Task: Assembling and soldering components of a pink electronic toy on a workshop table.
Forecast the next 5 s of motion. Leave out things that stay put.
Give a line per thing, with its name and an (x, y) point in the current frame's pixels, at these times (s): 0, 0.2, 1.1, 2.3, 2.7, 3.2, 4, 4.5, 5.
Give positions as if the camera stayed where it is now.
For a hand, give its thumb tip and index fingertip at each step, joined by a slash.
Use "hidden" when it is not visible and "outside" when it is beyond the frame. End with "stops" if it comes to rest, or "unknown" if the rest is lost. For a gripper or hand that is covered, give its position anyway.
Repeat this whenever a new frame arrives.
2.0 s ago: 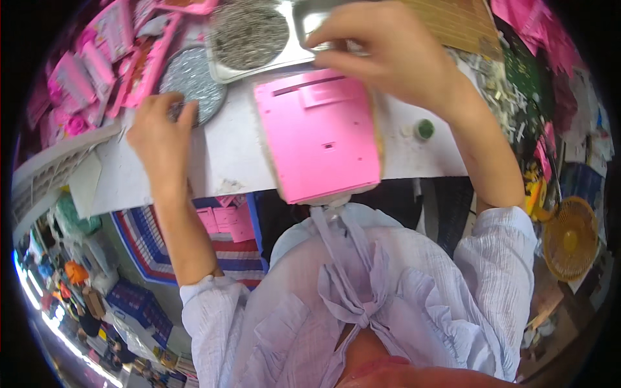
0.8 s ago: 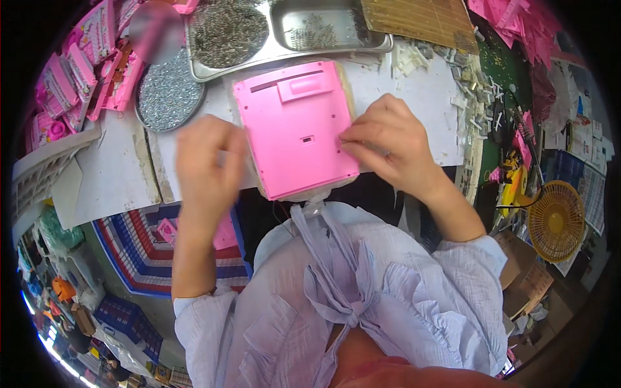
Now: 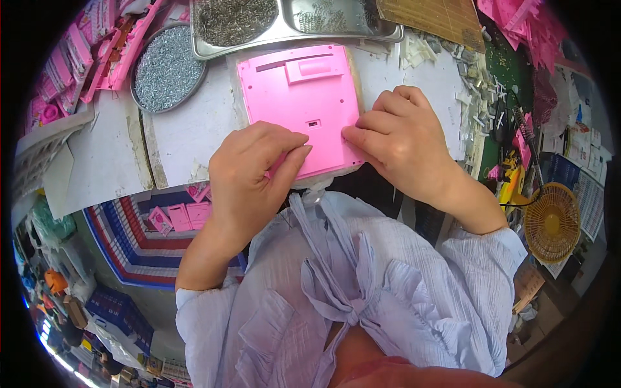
gray electric screwdriver: hidden hidden hidden (538, 191) (476, 212) (463, 205) (470, 9) (475, 5) outside
left hand: (303, 151)/(301, 144) (303, 154)/(307, 142) (306, 143)/(306, 136) (309, 139)/(304, 131) (312, 136)/(308, 130) (314, 138)/(309, 129) (316, 143)/(310, 136) (312, 137)/(306, 125) (244, 108)/(231, 97)

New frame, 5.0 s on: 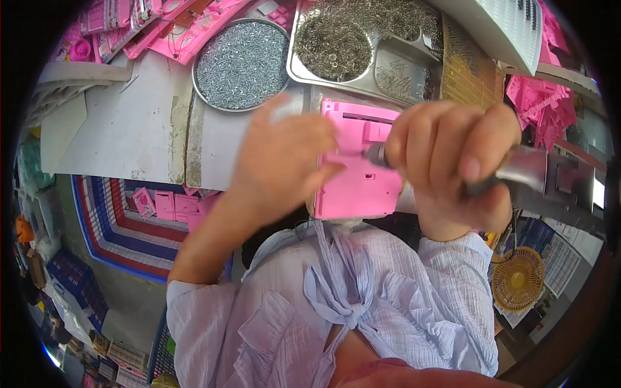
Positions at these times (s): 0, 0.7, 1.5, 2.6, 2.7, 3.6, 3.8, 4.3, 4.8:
gray electric screwdriver: (509, 173) (483, 127) (504, 233) (426, 252) (426, 240) (442, 301) (438, 300) (420, 275) (427, 291)
left hand: (319, 143)/(315, 129) (255, 72)/(241, 75) (289, 122)/(283, 116) (298, 185)/(288, 186) (300, 187)/(292, 185) (326, 208)/(319, 214) (316, 205)/(312, 208) (307, 195)/(298, 194) (322, 206)/(317, 209)
right hand: (499, 204)/(467, 164) (367, 100)/(380, 102) (499, 271)/(464, 188) (323, 233)/(342, 217) (336, 241)/(348, 213) (435, 328)/(411, 278) (421, 314)/(402, 263) (376, 278)/(370, 229) (410, 298)/(387, 249)

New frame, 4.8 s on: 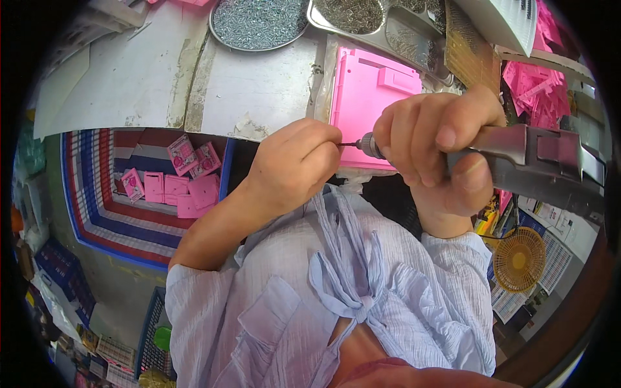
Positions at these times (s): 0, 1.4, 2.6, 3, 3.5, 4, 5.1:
closed pink toy case: (375, 107) (375, 107) (375, 107) (375, 107) (375, 107) (280, 126) hidden
gray electric screwdriver: (495, 160) (465, 195) (503, 129) (485, 116) (485, 177) (530, 174) (521, 116)
left hand: (333, 153)/(330, 151) (324, 161)/(352, 139) (367, 142)/(387, 124) (365, 142)/(389, 124) (372, 141)/(391, 124) (229, 140)/(207, 124) unknown
right hand: (482, 167)/(440, 127) (385, 213)/(387, 180) (494, 118)/(484, 117) (462, 89)/(458, 94) (467, 160)/(462, 149) (564, 201)/(564, 190) (530, 129)/(524, 84)

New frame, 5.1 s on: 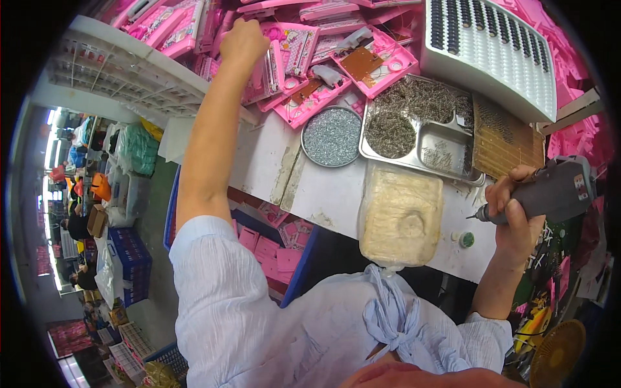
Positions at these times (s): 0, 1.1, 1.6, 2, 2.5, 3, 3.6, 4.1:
gray electric screwdriver: (539, 194) hidden (510, 137) hidden hidden hidden hidden hidden
open pink toy case with circuit board: (250, 63) (397, 220) (402, 213) stops
left hand: (263, 36)/(249, 28) (391, 166)/(395, 152) (392, 240)/(405, 219) (389, 269)/(401, 260) (387, 274)/(395, 265) stops
right hand: (511, 205)/(514, 161) (427, 200)/(410, 192) (430, 224)/(436, 219) (417, 282)/(414, 271) (417, 212)/(418, 205) (416, 208)/(418, 207) (417, 208)/(419, 205) (416, 215)/(420, 210)

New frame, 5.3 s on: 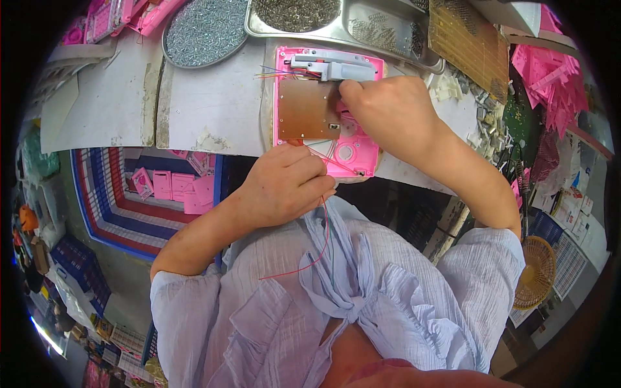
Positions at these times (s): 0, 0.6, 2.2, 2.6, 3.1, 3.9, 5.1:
left hand: (323, 194)/(329, 184) (324, 195)/(325, 186) (298, 204)/(311, 188) (267, 182)/(263, 186) (283, 180)/(287, 167) (281, 191)/(280, 179) (274, 186)/(278, 172)
right hand: (355, 105)/(357, 98) (353, 106)/(353, 97) (366, 151)/(356, 128) (305, 181)/(297, 161) (300, 190)/(304, 179) unknown

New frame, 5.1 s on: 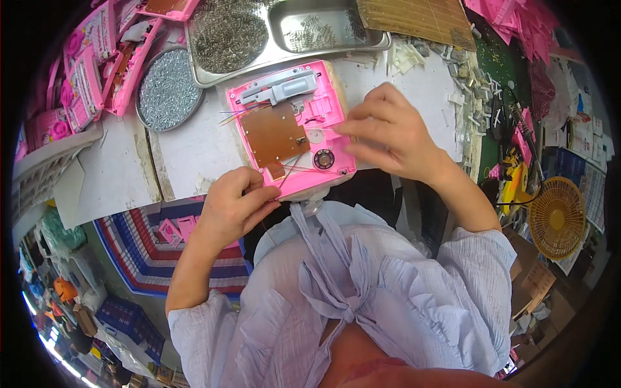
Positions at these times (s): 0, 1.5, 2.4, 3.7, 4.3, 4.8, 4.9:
small translucent dropper bottle: hidden (416, 117) (375, 121) (340, 131) (326, 135) (319, 134) (319, 133)
left hand: (275, 206)/(272, 193) (305, 16)/(301, 18) (307, 105)/(324, 93) (290, 136)/(292, 129) (292, 139)/(291, 132) (294, 168)/(284, 159) (294, 168)/(285, 162)
right hand: (347, 149)/(341, 133) (414, 123)/(423, 112) (384, 132)/(387, 105) (356, 140)/(353, 121) (351, 141)/(341, 125) (346, 152)/(334, 134) (345, 149)/(334, 133)

